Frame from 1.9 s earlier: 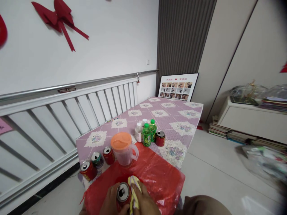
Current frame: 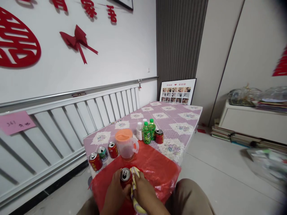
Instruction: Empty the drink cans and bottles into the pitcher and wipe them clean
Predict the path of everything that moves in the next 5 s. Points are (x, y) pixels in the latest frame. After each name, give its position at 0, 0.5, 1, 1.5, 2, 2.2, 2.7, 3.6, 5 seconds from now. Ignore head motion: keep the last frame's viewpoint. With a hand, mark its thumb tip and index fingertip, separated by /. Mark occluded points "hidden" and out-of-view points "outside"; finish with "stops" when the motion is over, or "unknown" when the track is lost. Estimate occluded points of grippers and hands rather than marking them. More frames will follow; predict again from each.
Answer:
red drink can: (126, 178) (126, 179) (123, 181) (124, 179) (125, 179) (124, 179) (124, 178) (123, 180) (121, 180)
yellow striped cloth: (135, 184) (135, 184) (133, 174) (137, 174) (134, 177) (134, 177) (133, 176) (132, 180) (131, 180)
left hand: (126, 184)/(123, 170) (126, 185)/(123, 171) (124, 185)/(119, 174) (126, 185)/(120, 169) (129, 183)/(120, 169) (125, 189)/(117, 167) (124, 185)/(119, 172) (125, 185)/(119, 169) (122, 185)/(117, 172)
right hand: (137, 188)/(133, 173) (138, 190)/(133, 174) (136, 184)/(129, 168) (140, 177)/(131, 164) (139, 179)/(128, 167) (139, 180)/(129, 167) (138, 180)/(128, 165) (136, 183)/(126, 170) (135, 183)/(125, 169)

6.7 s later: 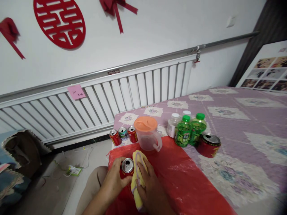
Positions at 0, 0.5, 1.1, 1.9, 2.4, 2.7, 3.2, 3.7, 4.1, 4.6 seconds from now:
yellow striped cloth: (137, 176) (139, 176) (141, 180) (141, 181) (140, 178) (141, 180) (138, 175) (140, 180) (139, 175) (140, 180)
left hand: (128, 176)/(126, 160) (126, 178)/(128, 159) (129, 172)/(126, 155) (128, 172)/(125, 153) (128, 173)/(129, 156) (126, 174)/(128, 156) (128, 174)/(128, 156) (128, 175)/(127, 155) (128, 173)/(129, 157) (128, 175)/(128, 155)
right hand: (141, 182)/(136, 161) (143, 183)/(137, 162) (145, 185)/(138, 164) (145, 187)/(138, 165) (145, 186)/(138, 164) (145, 188)/(138, 165) (143, 184)/(136, 161) (145, 188)/(138, 165) (143, 184)/(136, 162) (145, 188)/(138, 165)

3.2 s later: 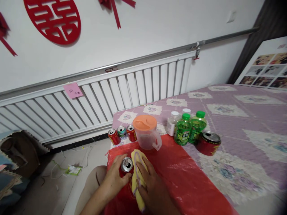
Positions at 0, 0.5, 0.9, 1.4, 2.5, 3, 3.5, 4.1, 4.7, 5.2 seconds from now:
red drink can: (127, 168) (127, 169) (128, 169) (127, 169) (127, 169) (128, 170) (128, 170) (128, 170) (128, 171) (120, 165)
yellow striped cloth: (138, 175) (139, 180) (138, 175) (139, 180) stops
left hand: (127, 173)/(127, 155) (127, 175)/(126, 154) (127, 173)/(128, 156) (127, 175)/(127, 154) (128, 170)/(126, 159) (125, 174)/(129, 156) (128, 174)/(129, 157) (125, 176)/(129, 156) (129, 178)/(128, 155) (119, 167)/(115, 148)

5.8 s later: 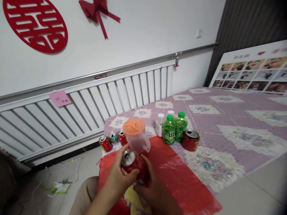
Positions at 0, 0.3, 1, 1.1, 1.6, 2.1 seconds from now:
red drink can: (134, 165) (157, 156) (176, 147) (177, 148) (179, 149) (178, 145)
left hand: (134, 169)/(128, 145) (158, 162)/(153, 135) (174, 149)/(171, 141) (176, 147)/(171, 140) (179, 145)/(174, 142) (181, 146)/(177, 137)
right hand: (137, 185)/(140, 155) (170, 158)/(160, 148) (182, 152)/(182, 147) (182, 153)/(183, 147) (186, 153)/(188, 146) (210, 153)/(209, 150)

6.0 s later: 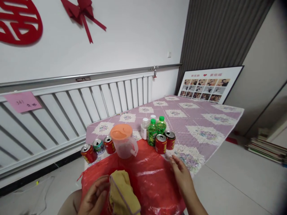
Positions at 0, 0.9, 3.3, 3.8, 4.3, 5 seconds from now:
yellow striped cloth: (123, 193) (123, 193) (157, 176) (163, 182) stops
left hand: (107, 190)/(107, 180) (84, 198)/(88, 189) unknown
right hand: (170, 160)/(170, 156) (154, 165)/(154, 166) (159, 178)/(161, 166) (136, 172)/(135, 168) (138, 172)/(137, 170) (138, 171)/(137, 171)

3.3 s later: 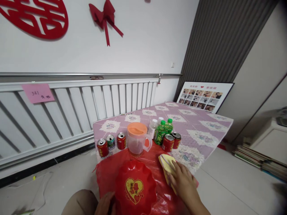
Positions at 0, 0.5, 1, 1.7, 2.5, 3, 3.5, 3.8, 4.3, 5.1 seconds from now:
yellow striped cloth: (170, 169) (176, 174) stops
red drink can: (122, 141) (122, 141) (122, 141) (122, 141) (122, 141) (122, 141) (122, 141) (123, 140) (123, 141) (130, 164)
right hand: (171, 172)/(171, 162) (152, 165)/(148, 162) (152, 165)/(150, 165) stops

